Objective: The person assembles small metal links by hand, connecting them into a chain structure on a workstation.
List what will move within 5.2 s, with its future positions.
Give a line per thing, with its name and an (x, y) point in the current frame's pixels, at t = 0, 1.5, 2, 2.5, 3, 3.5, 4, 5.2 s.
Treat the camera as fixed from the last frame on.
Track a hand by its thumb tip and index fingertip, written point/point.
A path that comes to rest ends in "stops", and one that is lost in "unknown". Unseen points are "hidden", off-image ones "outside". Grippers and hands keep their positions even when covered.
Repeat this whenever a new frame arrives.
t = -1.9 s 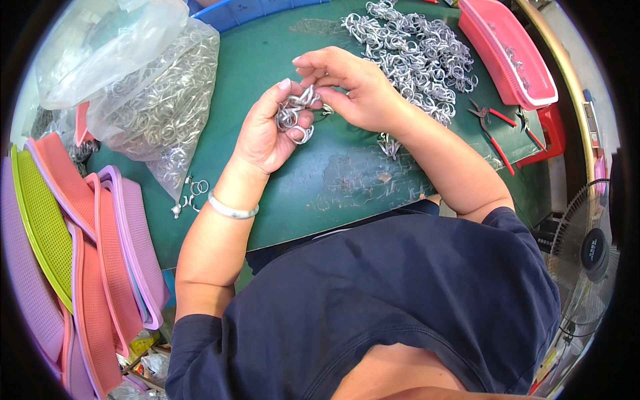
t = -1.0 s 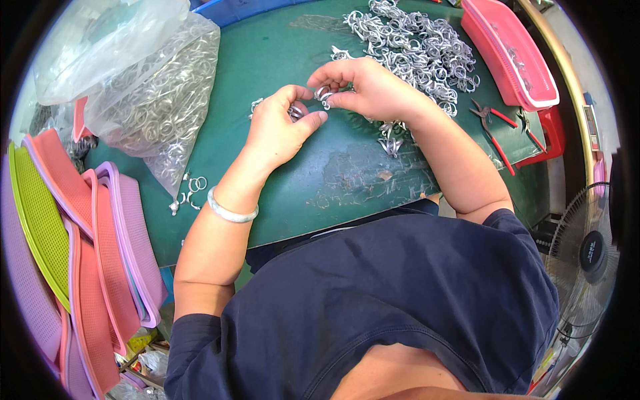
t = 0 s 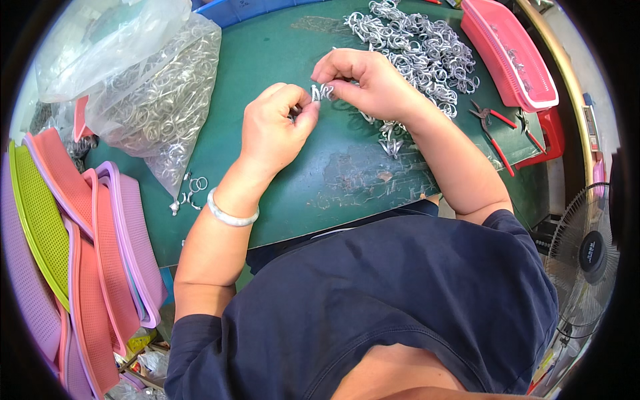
bunch of silver metal rings: (295, 111) (260, 90) (218, 83) (241, 96) (276, 96) (275, 95) (276, 93) (281, 78)
small cluster of silver rings: (321, 92) hidden (260, 111) (271, 82) (303, 89) (303, 86) (304, 86) hidden
left hand: (313, 105)/(305, 107) (251, 64)/(261, 70) (191, 65)/(211, 59) (248, 65)/(250, 60) (297, 101)/(296, 75) (296, 97)/(294, 76) (296, 95)/(295, 69) (281, 71)/(287, 58)
right hand: (333, 86)/(324, 84) (320, 84)/(301, 61) (283, 107)/(258, 96) (276, 88)/(276, 85) (302, 76)/(302, 82) (316, 76)/(301, 70) (314, 79)/(303, 68) (325, 53)/(315, 57)

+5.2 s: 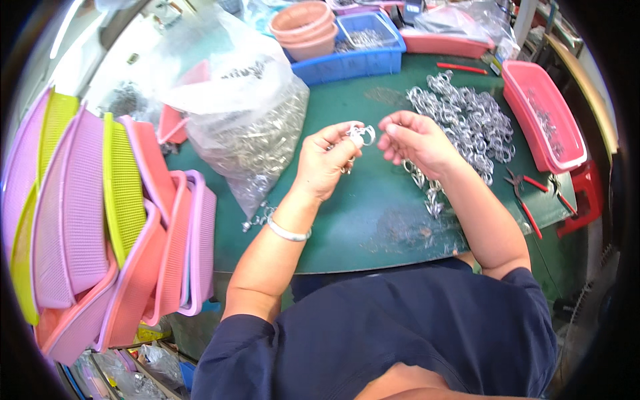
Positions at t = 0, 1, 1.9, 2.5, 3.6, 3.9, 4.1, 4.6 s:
linked silver metal rings: hidden hidden (379, 178) (362, 220) stops
left hand: (356, 138)/(361, 128) (393, 159)/(406, 138) (370, 166)/(369, 143) (359, 160)/(350, 150) (348, 167)/(368, 151) (346, 169)/(362, 163) (349, 164)/(362, 156) (368, 171)/(372, 159)
right hand: (389, 127)/(381, 128) (446, 186)/(442, 165) (396, 194)/(384, 163) (384, 165)/(375, 146) (395, 157)/(389, 146) (399, 160)/(396, 150) (398, 157)/(391, 145) (395, 163)/(393, 153)

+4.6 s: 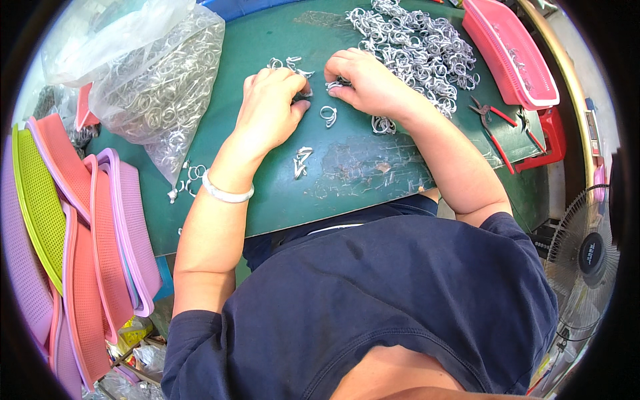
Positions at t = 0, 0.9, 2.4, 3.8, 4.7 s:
bunch of silver metal rings: (302, 95) (299, 68) (301, 70) (331, 64) (286, 97)
silver metal ring: (335, 85) (331, 69) (332, 74) hidden hidden
left hand: (303, 103)/(306, 88) (301, 80)/(303, 71) (311, 84)/(305, 70) (342, 84)/(336, 55) (284, 84)/(286, 79)
right hand: (335, 90)/(332, 79) (341, 71)/(333, 57) (336, 73)/(335, 64) (344, 63)/(347, 56) (339, 115)/(330, 104)

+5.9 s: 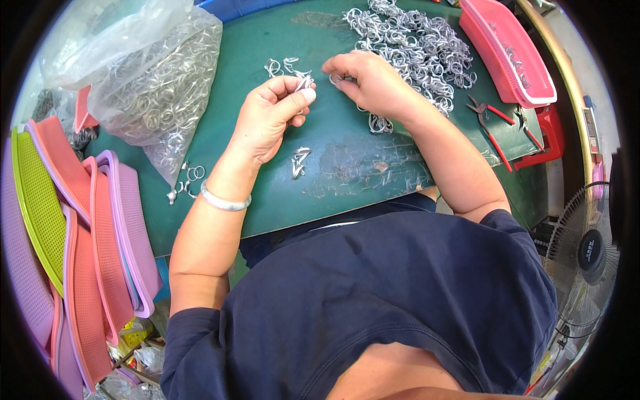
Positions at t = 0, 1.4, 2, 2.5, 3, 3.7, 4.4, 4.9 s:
bunch of silver metal rings: (303, 85) (298, 103) (305, 111) (290, 104) (295, 101) (295, 100) (292, 100) (287, 106)
small cluster of silver rings: (340, 79) (348, 92) (326, 85) (323, 87) (317, 81) (329, 76) (328, 77) (323, 80)
left hand: (310, 92)/(311, 88) (294, 84)/(310, 79) (310, 92)/(313, 92) (316, 96)/(313, 94) (290, 81)/(298, 83) (289, 77)/(300, 85) (284, 79)/(304, 79) (287, 82)/(292, 88)
right hand: (339, 81)/(329, 70) (351, 102)/(331, 82) (332, 95)/(312, 57) (334, 96)/(306, 52) (333, 86)/(315, 45) (339, 75)/(324, 42) (338, 76)/(322, 45) (335, 78)/(320, 48)

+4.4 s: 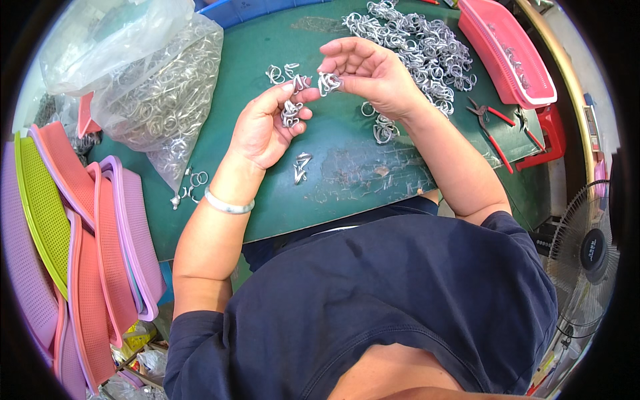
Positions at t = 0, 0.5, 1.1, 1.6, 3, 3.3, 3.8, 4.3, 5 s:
bunch of silver metal rings: (293, 106) (288, 112) (302, 117) (303, 111) (287, 104) (288, 104) (285, 101) (295, 108) (311, 123)
small cluster of silver rings: (328, 83) (323, 86) (317, 89) (318, 88) (316, 82) (318, 83) (318, 93) (310, 94) (334, 97)
left hand: (285, 85)/(305, 85) (288, 89)/(293, 94) (307, 95)/(315, 93) (314, 98)/(318, 95) (311, 96)/(307, 98) (313, 98)/(310, 98) (301, 87)/(305, 92) (291, 83)/(306, 79) (321, 108)/(324, 102)
right hand: (338, 82)/(322, 51) (335, 84)/(320, 54) (331, 87)/(315, 57) (331, 83)/(317, 57) (330, 78)/(320, 59) (331, 77)/(321, 63) (328, 93)/(313, 83) (327, 87)/(314, 79) (337, 90)/(317, 59)

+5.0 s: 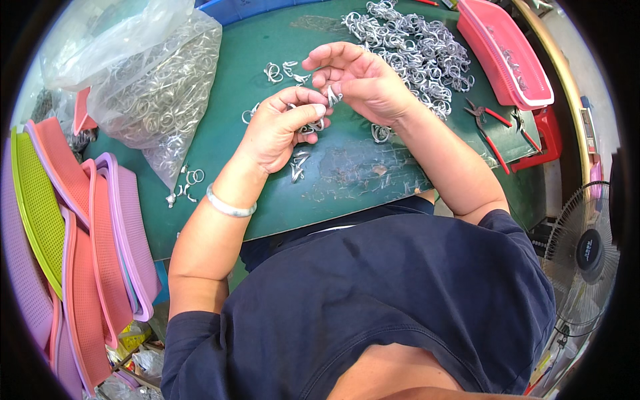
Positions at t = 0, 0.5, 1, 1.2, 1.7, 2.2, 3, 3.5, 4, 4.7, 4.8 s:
bunch of silver metal rings: (309, 121) (310, 120) (218, 33) hidden hidden hidden hidden hidden hidden hidden hidden
linked silver metal rings: (299, 166) (299, 166) (299, 166) (301, 151) (306, 113) (311, 97) (300, 99) (300, 100) (299, 100) (257, 123) (260, 124)
left hand: (320, 106)/(322, 100) (325, 103)/(325, 99) (243, 36)/(234, 31) unknown
right hand: (337, 88)/(316, 57) (330, 83)/(315, 58) (309, 171)/(278, 147) (317, 173)/(286, 173) (310, 117)/(296, 112) (316, 95)/(305, 92) (316, 92)/(306, 92) (314, 89)/(307, 93) (312, 89)/(302, 92) (305, 80)/(301, 66) (307, 79)/(304, 70)

